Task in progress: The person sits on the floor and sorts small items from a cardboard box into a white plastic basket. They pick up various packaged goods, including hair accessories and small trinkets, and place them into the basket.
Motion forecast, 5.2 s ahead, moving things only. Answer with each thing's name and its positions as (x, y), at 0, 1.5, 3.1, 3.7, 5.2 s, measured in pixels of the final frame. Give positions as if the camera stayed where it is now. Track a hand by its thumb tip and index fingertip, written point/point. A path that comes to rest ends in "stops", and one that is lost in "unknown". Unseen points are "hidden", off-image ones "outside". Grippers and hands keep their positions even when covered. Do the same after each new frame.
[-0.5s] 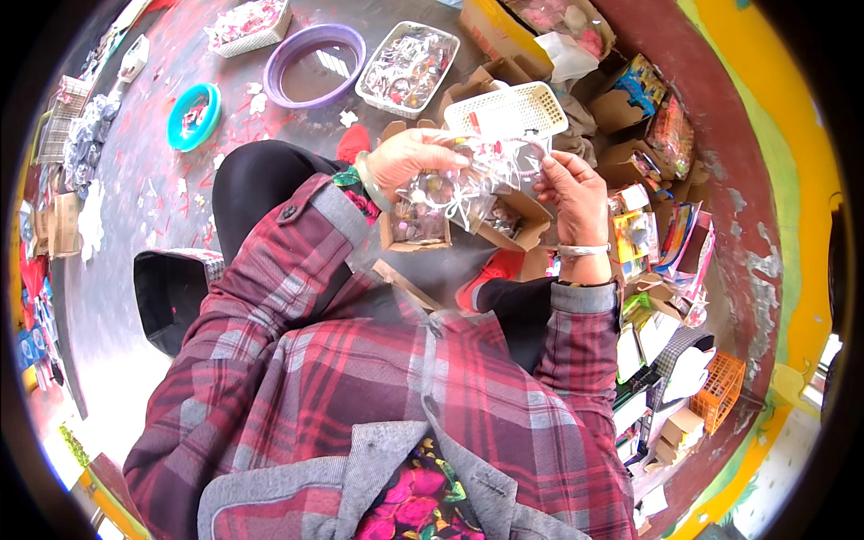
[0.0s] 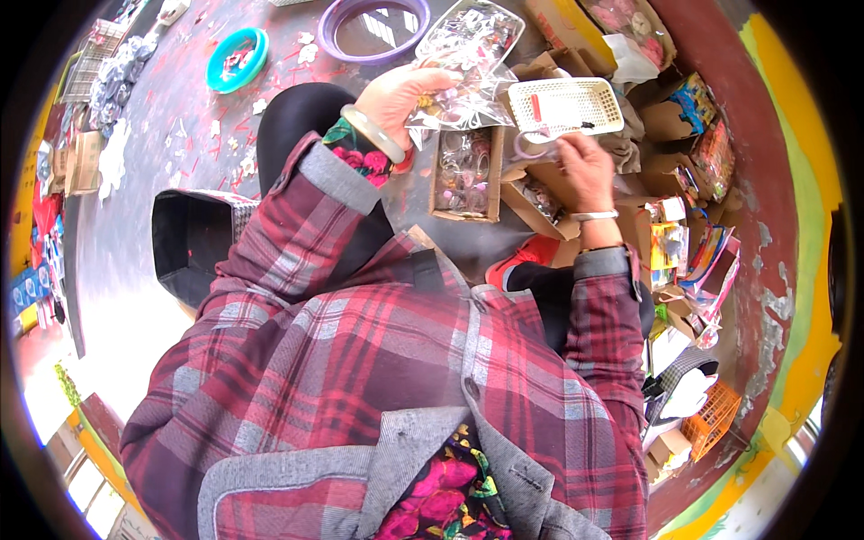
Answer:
bunch of clear plastic packets of hair accessories: (462, 97) (460, 181) (458, 170) (450, 163) (447, 167)
pink hair tie in clear packet: (536, 144) (498, 146) (509, 123) (553, 107) (491, 134)
left hand: (460, 80)/(473, 65) (476, 162)/(497, 131) (469, 145)/(490, 127) (442, 135)/(465, 123) (468, 123)/(474, 126)
right hand: (558, 146)/(554, 145) (528, 136)/(523, 137) (563, 114)/(557, 113) (602, 113)/(595, 116) (540, 122)/(535, 116)

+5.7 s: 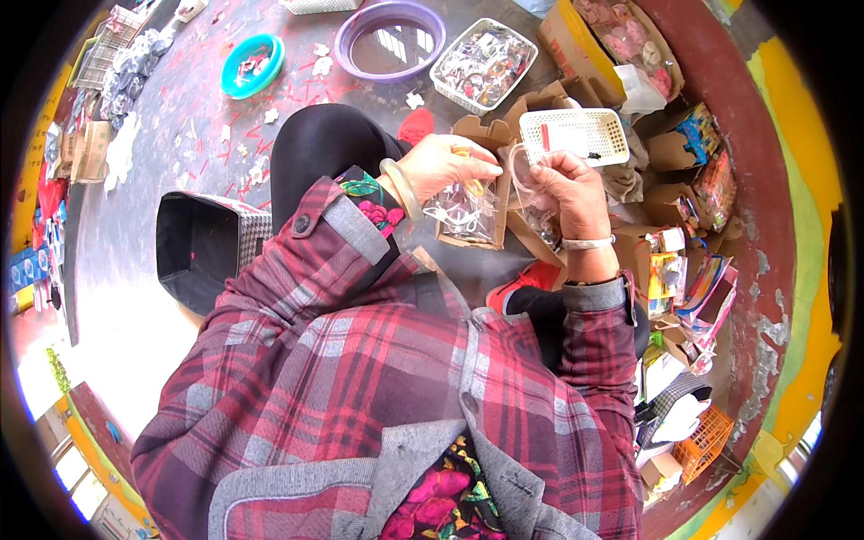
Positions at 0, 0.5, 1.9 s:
left hand: (493, 171)/(496, 164) (501, 165)/(508, 160) (509, 167)/(519, 164)

